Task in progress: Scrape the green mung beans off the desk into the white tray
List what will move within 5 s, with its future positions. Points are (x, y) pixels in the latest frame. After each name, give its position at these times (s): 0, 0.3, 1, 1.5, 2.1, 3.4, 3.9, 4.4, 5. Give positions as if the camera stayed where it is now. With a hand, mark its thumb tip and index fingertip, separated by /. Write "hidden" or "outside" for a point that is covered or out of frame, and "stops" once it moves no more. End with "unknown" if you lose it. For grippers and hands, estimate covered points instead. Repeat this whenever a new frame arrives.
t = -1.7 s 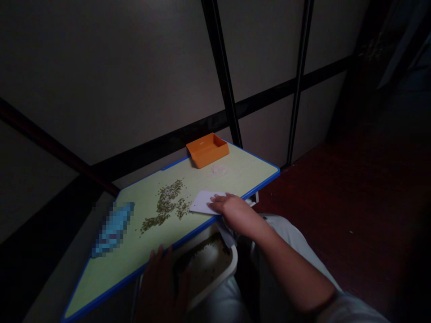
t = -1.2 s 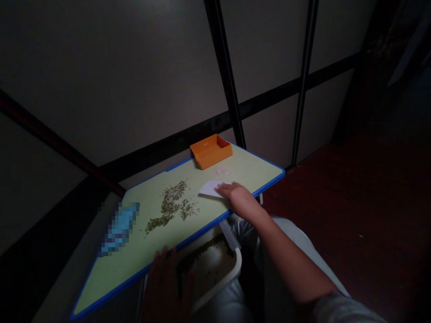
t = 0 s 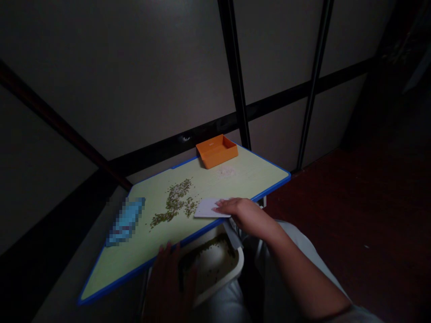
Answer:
white plastic scraper: (211, 208) (219, 193) (238, 175) (240, 179) (206, 170) (202, 186) (200, 191) stops
right hand: (230, 214)/(210, 212) (235, 201)/(219, 195) (252, 180)/(250, 178) (252, 176)/(252, 171) (212, 167)/(210, 157) (207, 183)/(206, 173) (204, 189)/(203, 179) stops

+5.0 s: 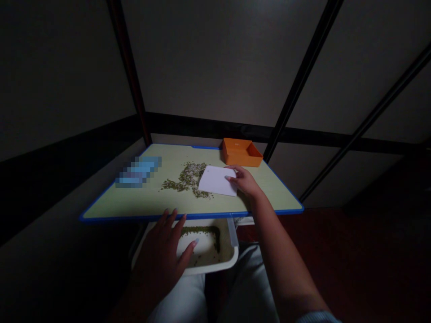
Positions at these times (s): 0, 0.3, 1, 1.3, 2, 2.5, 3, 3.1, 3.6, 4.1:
white plastic scraper: (218, 180) (217, 182) (217, 181) (219, 179) (217, 183) (216, 187) (218, 181) (223, 183) (237, 186) (235, 187)
left hand: (190, 240)/(185, 219) (190, 240)/(185, 219) (190, 240)/(185, 219) (190, 240)/(185, 219) (190, 239)/(185, 219) (189, 240)/(186, 219) (189, 240)/(185, 219) (189, 240)/(185, 219) (192, 244)/(186, 217) (191, 250)/(188, 215)
right hand: (226, 178)/(225, 170) (224, 180)/(224, 172) (225, 179)/(224, 169) (226, 177)/(226, 167) (225, 181)/(223, 173) (223, 183)/(221, 174) (228, 180)/(226, 171) (232, 179)/(232, 169) (247, 181)/(248, 173) (244, 183)/(245, 174)

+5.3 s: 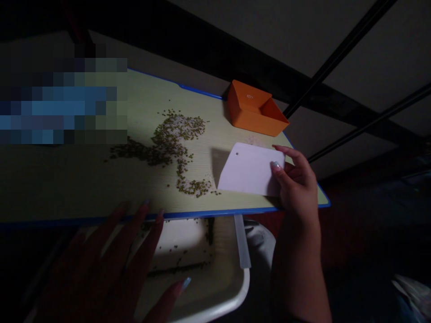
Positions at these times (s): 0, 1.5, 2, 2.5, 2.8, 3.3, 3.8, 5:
white plastic scraper: (252, 170) (269, 194) (258, 200) (256, 204) (274, 195) (273, 194) (267, 191) (250, 199)
left hand: (167, 274)/(163, 226) (165, 272)/(162, 221) (163, 270)/(163, 220) (165, 269)/(161, 218) (165, 268)/(163, 218) (159, 268)/(162, 221) (159, 268)/(161, 221) (163, 271)/(162, 220)
right hand: (271, 165)/(275, 150) (293, 206)/(310, 180) (282, 203)/(291, 183) (278, 206)/(286, 185) (296, 202)/(316, 180) (295, 199)/(296, 203) (287, 195)/(287, 201) (271, 203)/(272, 207)

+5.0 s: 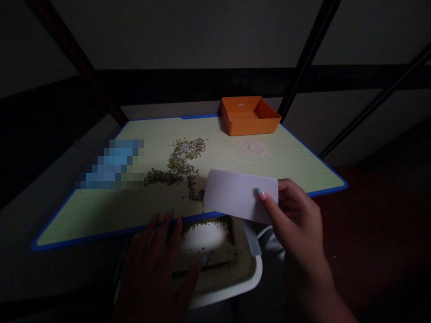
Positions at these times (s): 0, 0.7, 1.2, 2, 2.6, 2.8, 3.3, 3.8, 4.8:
white plastic scraper: (241, 196) (256, 192) (253, 182) (251, 182) (246, 182) (243, 184) (241, 182) (249, 183) (236, 174)
right hand: (258, 195)/(261, 199) (273, 197)/(282, 206) (270, 181)/(278, 190) (268, 181)/(274, 189) (262, 183)/(268, 191) (261, 186)/(266, 193) (257, 187)/(262, 194) (266, 197)/(273, 206) (256, 187)/(242, 183)

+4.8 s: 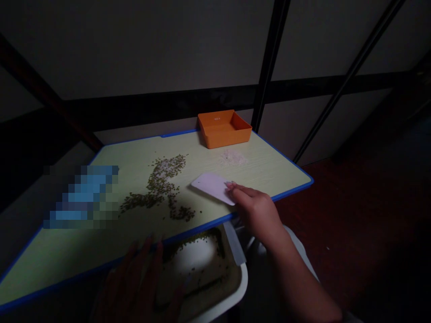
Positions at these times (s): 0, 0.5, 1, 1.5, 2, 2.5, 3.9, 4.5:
white plastic scraper: (215, 188) (230, 175) (239, 170) (236, 190) (229, 197) (227, 204) (222, 200) (219, 205)
right hand: (235, 197)/(222, 195) (249, 187)/(236, 176) (256, 184)/(244, 174) (249, 184)/(247, 188) (242, 189)/(239, 192) (240, 194)/(238, 200) (236, 194)/(231, 197) (233, 197)/(230, 203)

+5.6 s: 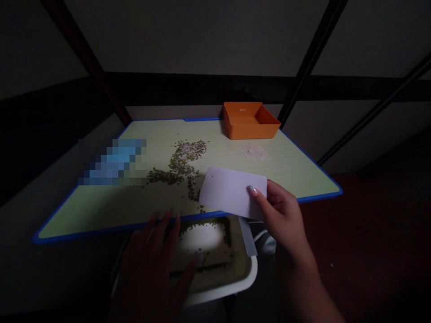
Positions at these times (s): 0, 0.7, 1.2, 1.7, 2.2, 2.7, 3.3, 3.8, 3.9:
white plastic scraper: (234, 192) (227, 196) (229, 198) (244, 189) (244, 188) (246, 187) (248, 192) stops
right hand: (250, 189)/(242, 191) (243, 193)/(242, 203) (246, 193)/(246, 205) (262, 186)/(256, 189) (261, 186)/(257, 191) (262, 184)/(256, 186) (265, 186)/(260, 185) stops

